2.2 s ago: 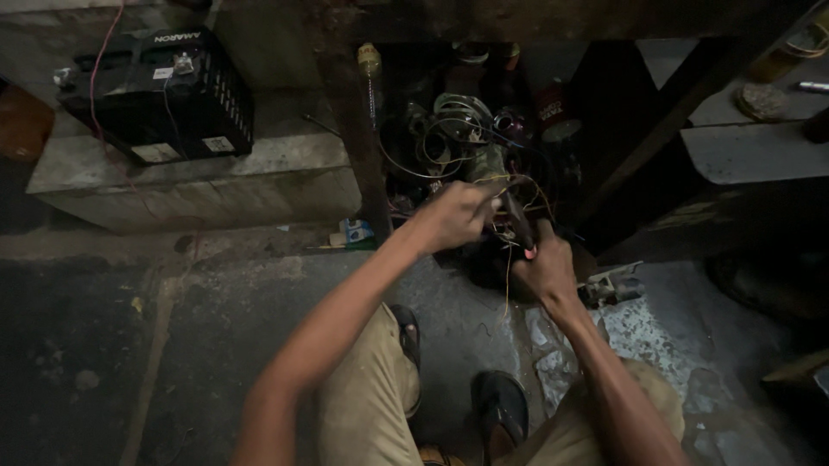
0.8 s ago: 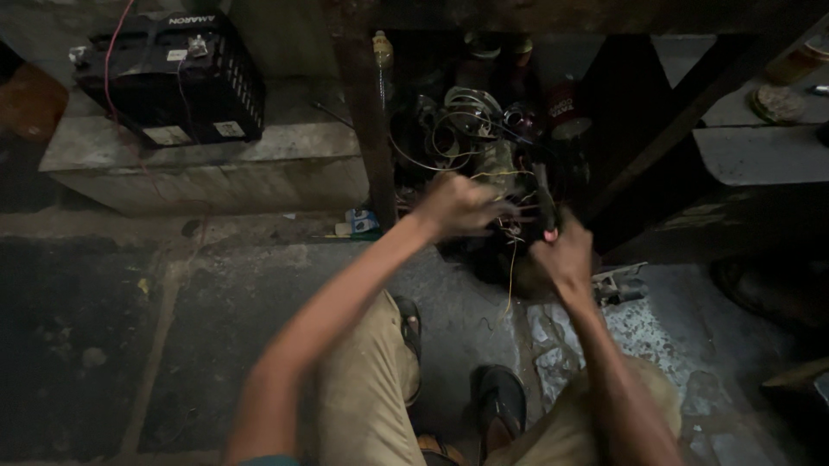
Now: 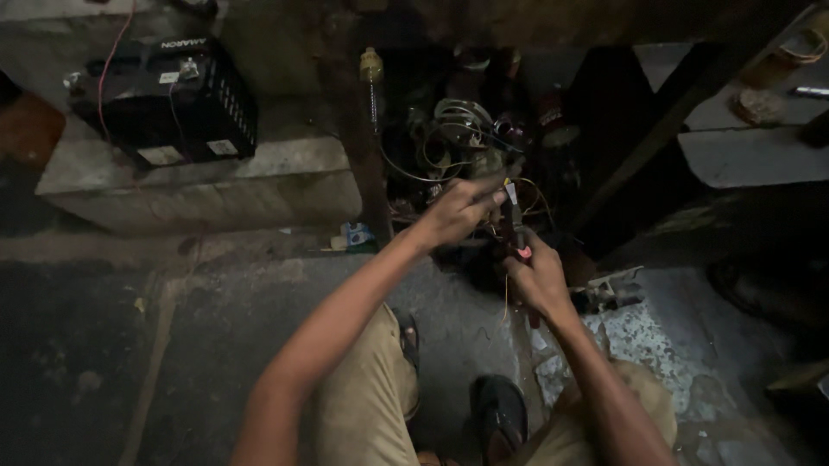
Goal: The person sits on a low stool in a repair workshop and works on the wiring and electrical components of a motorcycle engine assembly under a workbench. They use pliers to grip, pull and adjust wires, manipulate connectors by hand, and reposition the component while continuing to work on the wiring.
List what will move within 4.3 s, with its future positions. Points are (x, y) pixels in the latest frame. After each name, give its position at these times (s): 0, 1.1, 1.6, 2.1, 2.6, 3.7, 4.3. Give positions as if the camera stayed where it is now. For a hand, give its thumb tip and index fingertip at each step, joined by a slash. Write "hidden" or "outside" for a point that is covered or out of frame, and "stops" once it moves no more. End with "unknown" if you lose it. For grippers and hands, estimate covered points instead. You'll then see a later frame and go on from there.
thin yellow wire: (513, 181) (495, 180) (498, 187) (507, 183) (506, 183) (489, 181) (489, 184)
left hand: (503, 197)/(515, 173) (496, 186)/(496, 183) (495, 198)/(506, 181) (494, 201)/(512, 188) (490, 202)/(505, 196) (492, 220)/(490, 193) (487, 215)/(481, 218)
right hand: (509, 258)/(508, 237) (511, 260)/(517, 218) (517, 260)/(511, 239) (517, 254)/(518, 230) (519, 252)/(523, 234) (528, 253)/(533, 237) (529, 263)/(528, 229)

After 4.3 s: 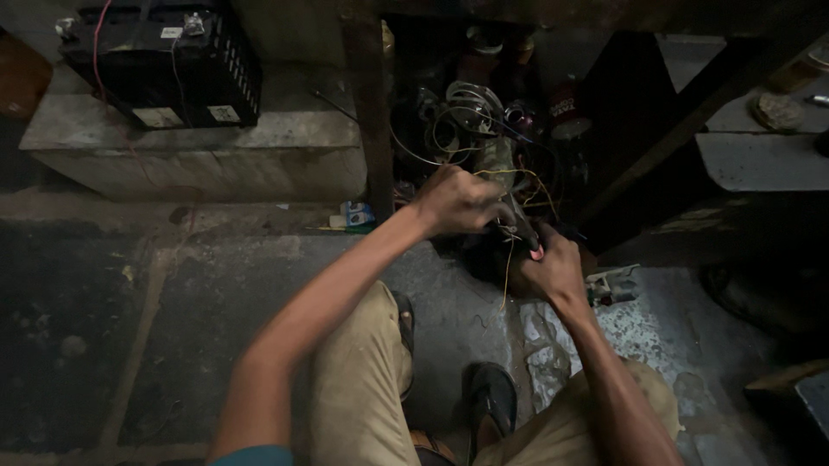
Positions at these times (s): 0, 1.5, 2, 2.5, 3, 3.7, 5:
thin yellow wire: (503, 172) (530, 180) (509, 173) (531, 174) (529, 173) (524, 173) (520, 170)
left hand: (498, 204)/(491, 206) (522, 191)/(542, 165) (506, 193)/(507, 173) (512, 176)/(520, 168) (515, 186)/(520, 164) (512, 188)/(519, 160) (499, 189)/(508, 170)
right hand: (534, 254)/(534, 221) (524, 247)/(522, 225) (525, 245)/(520, 241) (521, 255)/(515, 245) (519, 253)/(516, 229) (520, 249)/(524, 223) (520, 234)/(526, 217)

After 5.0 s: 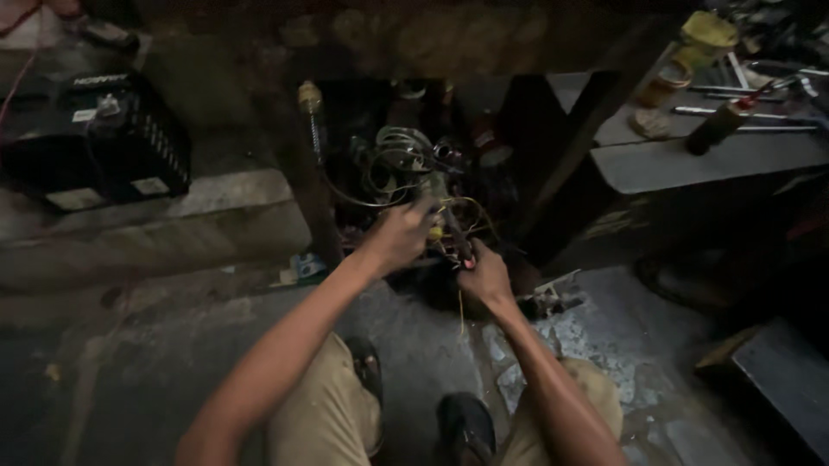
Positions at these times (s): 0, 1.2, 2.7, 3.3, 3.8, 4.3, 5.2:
left hand: (432, 221)/(437, 203) (424, 224)/(433, 204) (421, 214)/(444, 183) (421, 205)/(440, 182) (414, 220)/(441, 197) (424, 221)/(436, 201) (427, 220)/(432, 196)
right hand: (460, 260)/(463, 243) (476, 246)/(479, 235) (457, 258)/(447, 281) (450, 267)/(448, 288) (441, 275)/(447, 282) stops

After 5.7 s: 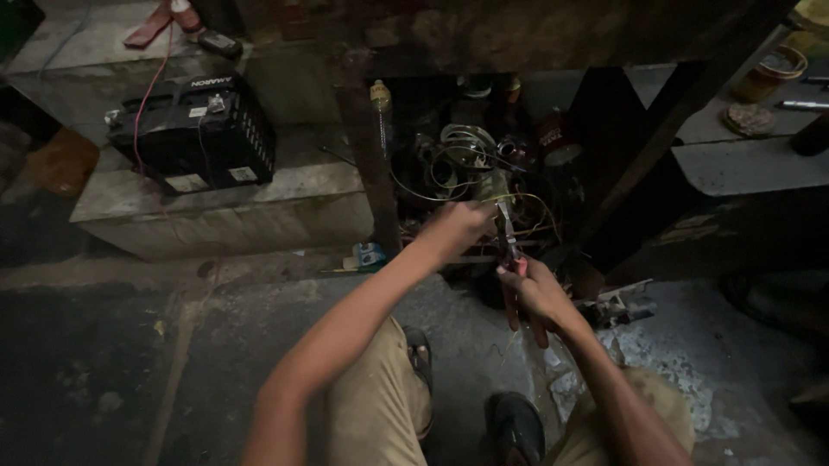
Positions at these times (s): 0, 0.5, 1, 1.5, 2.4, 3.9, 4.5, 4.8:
red-handled pliers: (514, 259) (521, 256) (524, 255) (527, 248) (514, 235) (507, 258) (513, 246) (512, 237)
left hand: (489, 225)/(499, 210) (498, 240)/(498, 222) (499, 231)/(503, 220) (503, 226)/(504, 219) (487, 213)/(502, 212) (479, 226)/(480, 219) (494, 213)/(500, 208) (496, 214)/(500, 216)
right hand: (504, 271)/(507, 279) (509, 264)/(509, 270) (507, 268)/(508, 265) (510, 258)/(519, 255) (517, 243)/(517, 209) (491, 254)/(488, 264) (495, 251)/(498, 261) (499, 249)/(510, 231)

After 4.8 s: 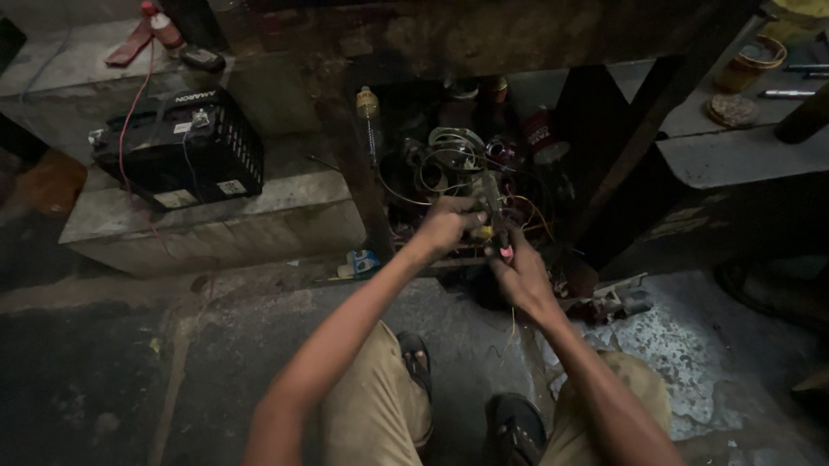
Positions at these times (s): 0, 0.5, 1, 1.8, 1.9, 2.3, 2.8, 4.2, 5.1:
red-handled pliers: (501, 238) (497, 246) (501, 244) (515, 248) (517, 246) (515, 245) (507, 241) (521, 237) (518, 244)
left hand: (484, 215)/(489, 218) (478, 222)/(480, 218) (482, 218)/(484, 217) (490, 233)/(478, 222) (490, 231)/(481, 222) (488, 221)/(479, 227) (480, 210)/(473, 220) (484, 204)/(490, 188) (500, 225)/(480, 224)
right hand: (489, 251)/(500, 233) (485, 257)/(490, 261) (488, 258)/(495, 238) (507, 271)/(512, 267) (509, 270)/(511, 263) (506, 268)/(512, 263) (493, 262)/(501, 260) (508, 251)/(517, 246) (504, 260)/(505, 250)

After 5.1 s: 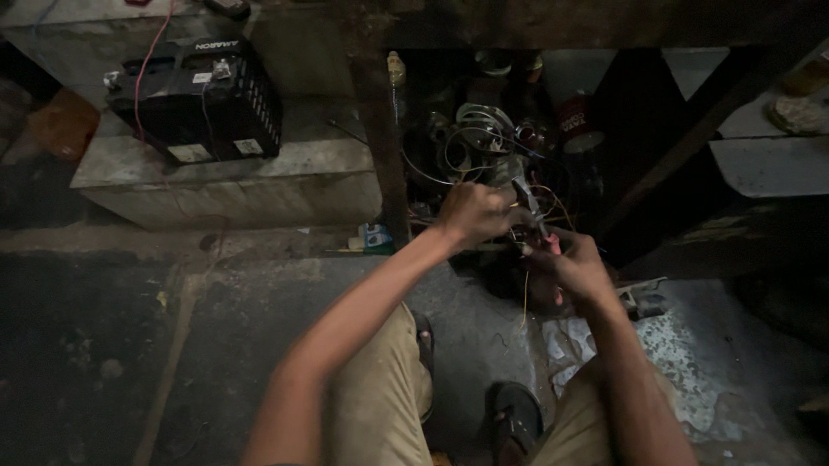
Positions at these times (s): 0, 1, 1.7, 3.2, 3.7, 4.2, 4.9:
red-handled pliers: (544, 236) (549, 232) (558, 233) (584, 227) (577, 229) (541, 236) (537, 238)
left hand: (527, 214)/(506, 211) (538, 201)/(522, 200) (528, 206)/(533, 198) (537, 215)/(516, 209) (510, 185)/(522, 167) (510, 196)/(520, 162) (517, 220)/(509, 193)
right hand: (527, 251)/(528, 241) (531, 241)/(529, 241) (542, 247)/(543, 235) (558, 229)/(554, 227) (552, 235)/(557, 231) (526, 248)/(535, 228) (527, 249)/(537, 239)

